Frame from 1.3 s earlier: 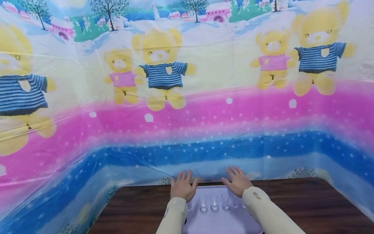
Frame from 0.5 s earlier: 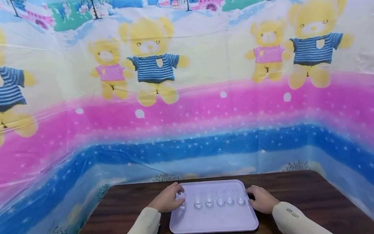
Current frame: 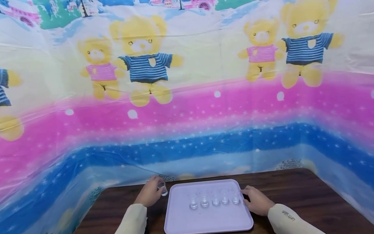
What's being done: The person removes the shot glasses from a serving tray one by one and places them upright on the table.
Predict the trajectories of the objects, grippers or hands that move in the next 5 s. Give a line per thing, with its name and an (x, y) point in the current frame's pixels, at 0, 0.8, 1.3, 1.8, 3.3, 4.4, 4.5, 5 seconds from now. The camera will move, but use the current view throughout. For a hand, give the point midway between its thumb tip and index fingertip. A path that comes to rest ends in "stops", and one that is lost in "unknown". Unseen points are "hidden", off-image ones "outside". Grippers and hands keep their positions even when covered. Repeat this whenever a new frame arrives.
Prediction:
clear shot glass: (193, 201) (193, 201) (193, 201) (193, 201) (157, 195) stops
left hand: (162, 182) (161, 177) (182, 185) (190, 190) (155, 186) (184, 183) (188, 184) (199, 190)

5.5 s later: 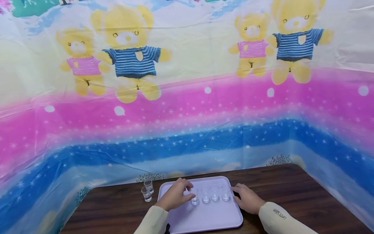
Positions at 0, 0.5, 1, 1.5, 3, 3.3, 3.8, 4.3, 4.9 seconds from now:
clear shot glass: (194, 197) (189, 197) (168, 194) (147, 197) (144, 201) stops
left hand: (191, 189) (186, 188) (167, 187) (146, 188) (151, 186) (162, 185) (179, 184) (196, 185) (202, 187)

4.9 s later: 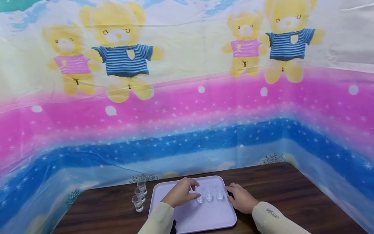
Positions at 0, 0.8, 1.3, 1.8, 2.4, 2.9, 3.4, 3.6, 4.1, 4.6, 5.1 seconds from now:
clear shot glass: (200, 196) (188, 193) (167, 196) (149, 203) (134, 212) stops
left hand: (196, 188) (186, 185) (165, 190) (148, 196) (132, 205) (131, 206) (134, 197) (143, 192) (170, 186) (192, 185) (205, 185)

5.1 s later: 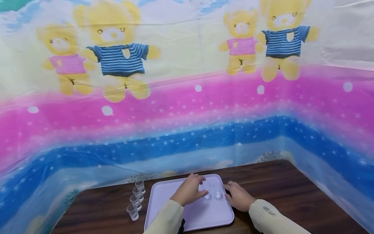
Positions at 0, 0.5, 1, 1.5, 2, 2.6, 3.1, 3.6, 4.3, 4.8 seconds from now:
clear shot glass: (207, 192) (205, 191) (187, 191) (168, 198) (144, 209) (131, 219) (128, 223) stops
left hand: (203, 184) (202, 183) (187, 184) (167, 192) (145, 201) (131, 211) (129, 214) (139, 203) (180, 191) (193, 189)

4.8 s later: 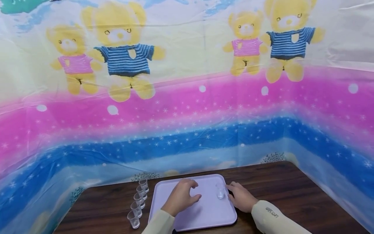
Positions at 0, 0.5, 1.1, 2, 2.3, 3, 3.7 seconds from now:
clear shot glass: (220, 191) (220, 191) (219, 191) (180, 194) (164, 202) (135, 220) (125, 233)
left hand: (196, 188) (214, 183) (215, 184) (180, 187) (165, 195) (137, 212) (126, 224)

